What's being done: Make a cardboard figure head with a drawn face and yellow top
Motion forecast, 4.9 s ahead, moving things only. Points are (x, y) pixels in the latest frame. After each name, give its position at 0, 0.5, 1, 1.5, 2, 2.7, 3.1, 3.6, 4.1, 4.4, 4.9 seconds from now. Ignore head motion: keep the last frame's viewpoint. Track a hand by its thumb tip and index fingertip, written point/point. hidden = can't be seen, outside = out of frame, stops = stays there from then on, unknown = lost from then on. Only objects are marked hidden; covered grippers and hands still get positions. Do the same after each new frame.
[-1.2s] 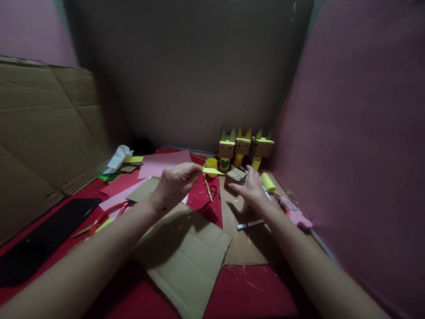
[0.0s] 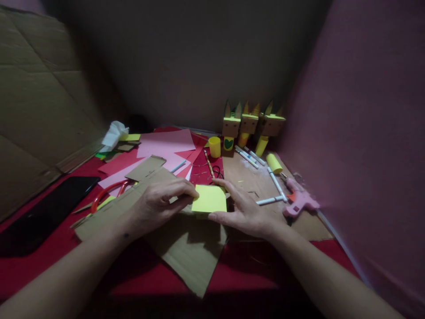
yellow paper square: (210, 198) (209, 198) (208, 199) (209, 201) (209, 201) (211, 201) (211, 200) (211, 198) (208, 200) (209, 201) (192, 195)
left hand: (191, 196)/(197, 200) (206, 209)/(208, 183) (206, 212)/(210, 188) (206, 218)/(213, 186) (203, 215)/(216, 195) (198, 216)/(219, 206) (196, 217)/(216, 208) (201, 216)/(218, 206) (206, 212)/(209, 187) (206, 212)/(209, 186) (190, 186)/(196, 166)
right hand: (207, 219)/(211, 180) (207, 214)/(209, 184) (217, 194)/(209, 183) (214, 199)/(208, 189) (213, 197)/(206, 190) (217, 189)/(209, 184) (206, 227)/(209, 178) (211, 211)/(213, 183) (211, 212)/(210, 189) (208, 221)/(210, 185) (208, 224)/(214, 176)

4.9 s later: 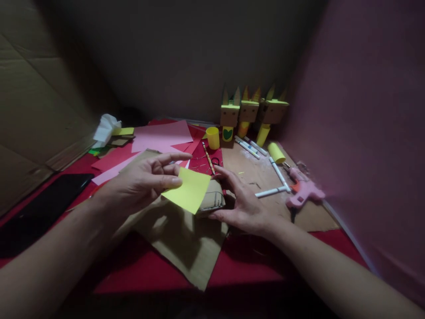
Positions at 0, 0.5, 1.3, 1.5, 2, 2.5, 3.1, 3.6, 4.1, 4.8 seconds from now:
yellow paper square: (188, 189) (208, 192) (206, 196) stops
small cardboard box: (210, 198) (207, 208) (211, 212) (213, 213) (212, 213) (210, 213) (204, 215) stops
left hand: (185, 180)/(191, 158) (209, 179)/(225, 167) (207, 218)/(215, 176) (209, 218)/(219, 181) (209, 213)/(220, 177) (200, 212)/(211, 206) (193, 193)/(185, 180) (205, 199)/(200, 194) (207, 197)/(202, 193) (205, 199)/(203, 190)
right hand: (206, 218)/(211, 168) (208, 216)/(207, 175) (209, 216)/(206, 195) (210, 215)/(207, 195) (209, 215)/(206, 196) (209, 218)/(206, 194) (212, 209)/(206, 195) (212, 209)/(207, 195) (212, 211)/(208, 179) (213, 221)/(201, 186)

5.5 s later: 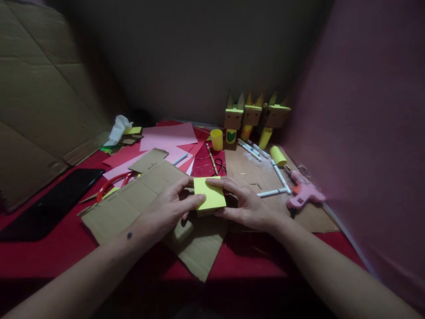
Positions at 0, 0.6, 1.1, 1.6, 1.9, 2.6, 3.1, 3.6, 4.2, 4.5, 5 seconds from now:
yellow paper square: (210, 193) (209, 193) (170, 162) (174, 199) (160, 198) stops
small cardboard box: (210, 211) (209, 210) (208, 197) (208, 197) (209, 194) (207, 196) (202, 190) stops
pink hot glue gun: (305, 191) (305, 191) (305, 191) (299, 183) (310, 184) (277, 204) (256, 168) (232, 176) (238, 175) (248, 167) (256, 164)
left hand: (207, 194)/(204, 190) (208, 195)/(205, 188) (171, 162)/(167, 153) (185, 189)/(185, 166) (208, 217)/(207, 185) (205, 215)/(204, 194) (202, 206)/(201, 188) (206, 202)/(200, 194) (204, 204)/(200, 191) (201, 212)/(199, 178) (200, 174)/(200, 182)
right hand: (214, 212)/(204, 184) (215, 211)/(205, 184) (244, 197)/(236, 167) (291, 189)/(304, 181) (300, 193)/(321, 184) (283, 232)/(268, 216) (250, 187)/(250, 181) (238, 196)/(223, 178) (237, 191)/(236, 190) (246, 183)/(242, 182) (250, 182)/(249, 182)

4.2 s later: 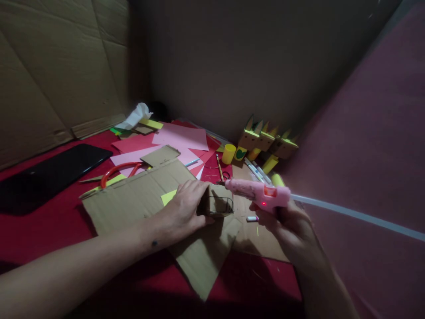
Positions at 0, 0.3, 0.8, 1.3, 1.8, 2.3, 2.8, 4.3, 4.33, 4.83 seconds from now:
pink hot glue gun: (264, 195) (275, 191) (281, 189) (279, 193) (280, 192) (276, 197) (260, 199) (273, 203) stops
left hand: (216, 214)/(214, 200) (215, 222)/(213, 187) (219, 184)/(215, 191) (230, 203)/(217, 183) (221, 184)/(218, 193) (228, 214)/(219, 187) (221, 219)/(214, 206) (218, 218)/(211, 205) (218, 218)/(211, 205) (222, 217)/(213, 205)
right hand: (257, 209)/(254, 209) (265, 204)/(261, 202) (270, 204)/(266, 204) (266, 206)/(262, 206) (268, 205)/(264, 204) (266, 212)/(261, 210) (254, 214)/(252, 217) (269, 217)/(266, 220) stops

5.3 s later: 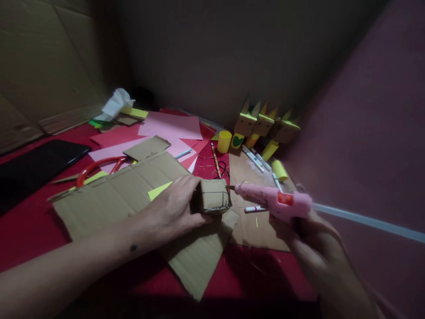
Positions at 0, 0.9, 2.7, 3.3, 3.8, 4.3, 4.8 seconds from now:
pink hot glue gun: (278, 201) (274, 198) (282, 213) (287, 221) (292, 228) (295, 230) (288, 231)
right hand: (272, 218)/(266, 219) (269, 215)/(259, 213) (270, 227)/(261, 199) (277, 244)/(271, 219) (286, 252)/(277, 223) (287, 255)/(278, 232) (281, 255)/(273, 233)

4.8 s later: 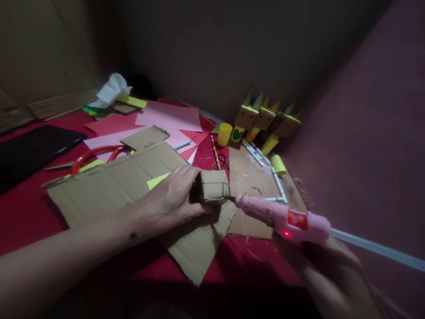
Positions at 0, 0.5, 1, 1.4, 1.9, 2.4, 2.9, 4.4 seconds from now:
pink hot glue gun: (288, 221) (292, 221) (280, 220) (286, 222) (273, 221) (272, 221) (270, 219) (262, 201)
right hand: (280, 243)/(272, 223) (278, 243)/(268, 223) (270, 242)/(262, 221) (276, 242)/(264, 215) (266, 239)/(254, 224) (266, 229)/(243, 203) (261, 235)/(247, 208) (251, 220)/(241, 204)

